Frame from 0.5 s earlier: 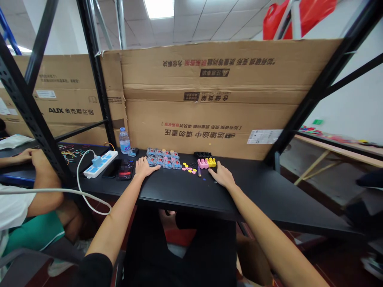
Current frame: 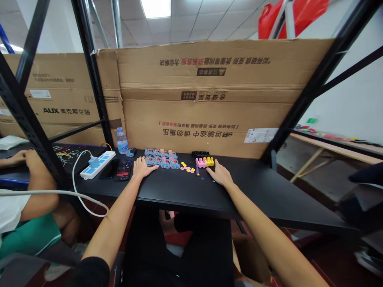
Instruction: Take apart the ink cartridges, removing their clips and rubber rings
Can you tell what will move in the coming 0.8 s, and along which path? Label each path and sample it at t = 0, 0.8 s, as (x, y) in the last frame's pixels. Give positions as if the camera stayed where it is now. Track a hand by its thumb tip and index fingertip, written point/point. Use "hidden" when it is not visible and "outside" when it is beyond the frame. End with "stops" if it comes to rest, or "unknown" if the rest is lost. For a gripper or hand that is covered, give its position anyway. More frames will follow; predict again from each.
left hand: (158, 166)/(144, 157) (177, 166)/(180, 158)
right hand: (208, 167)/(216, 160) (193, 159)/(188, 154)

